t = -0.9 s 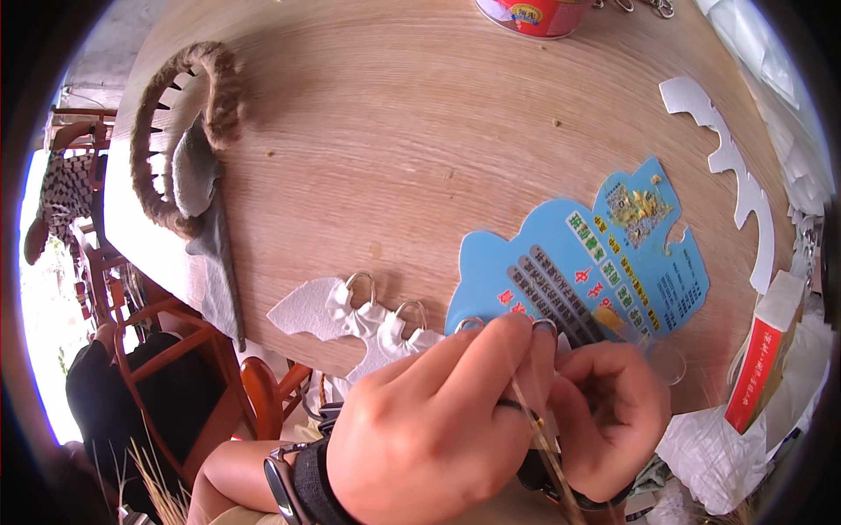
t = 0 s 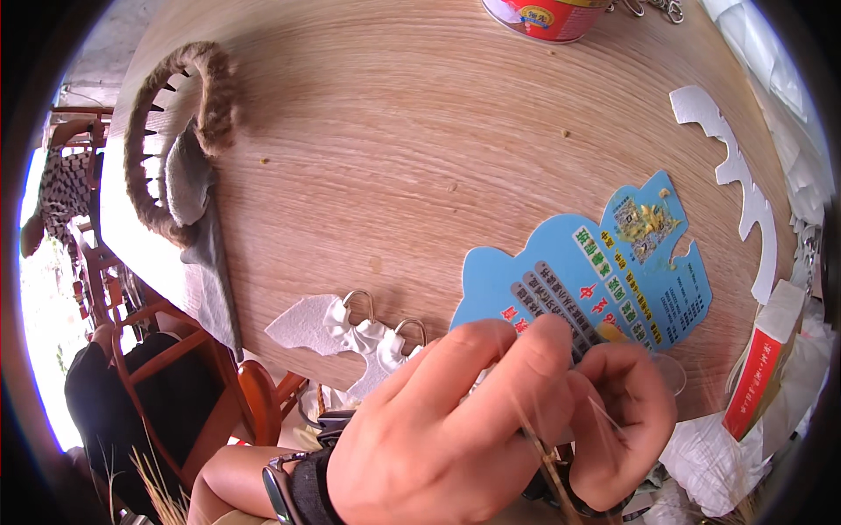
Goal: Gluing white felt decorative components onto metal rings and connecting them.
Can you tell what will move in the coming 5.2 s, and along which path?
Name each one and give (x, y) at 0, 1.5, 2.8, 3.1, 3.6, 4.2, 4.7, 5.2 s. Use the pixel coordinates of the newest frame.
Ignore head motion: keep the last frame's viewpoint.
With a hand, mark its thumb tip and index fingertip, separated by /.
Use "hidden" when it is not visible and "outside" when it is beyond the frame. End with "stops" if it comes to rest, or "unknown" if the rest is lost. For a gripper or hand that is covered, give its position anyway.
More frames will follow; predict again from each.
white felt strip with metal rings: (384, 352) (389, 370) (386, 387) (391, 382) (385, 382) (391, 383) (382, 375) (383, 377)
left hand: (521, 415)/(542, 361) (552, 421)/(566, 339) (505, 412)/(515, 363) (504, 412)/(522, 365) (500, 399)/(502, 355) (509, 395)/(522, 356) (514, 356)/(487, 338) (518, 389)/(521, 369)
right hand: (574, 378)/(582, 378) (555, 388)/(570, 382) (555, 385)/(584, 368) (560, 386)/(578, 351) (559, 384)/(567, 357) (563, 376)/(568, 354) (560, 385)/(566, 361) (562, 380)/(574, 355)

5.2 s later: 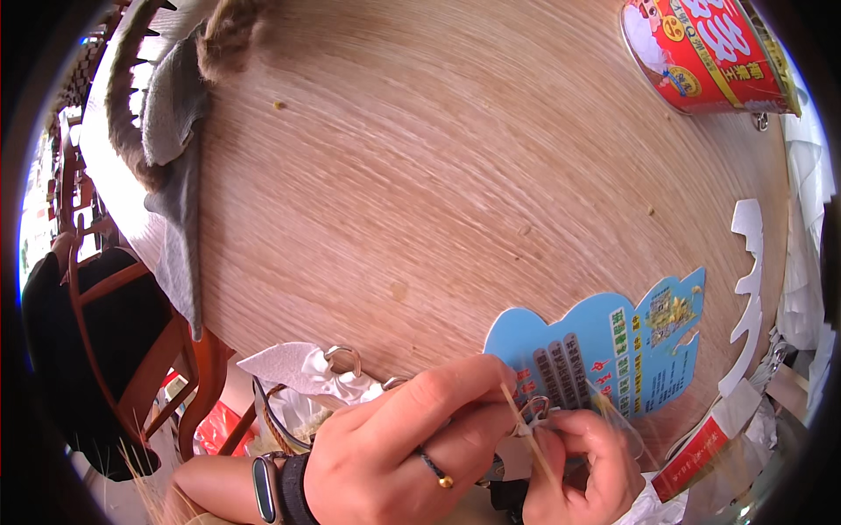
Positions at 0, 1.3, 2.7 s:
white felt strip with metal rings: (360, 390) (350, 394) (323, 372)
left hand: (502, 433)/(516, 421) (481, 465)/(529, 420) (449, 451)/(499, 440)
right hand: (543, 429)/(564, 412) (547, 427)/(564, 418) (542, 459)/(559, 450)

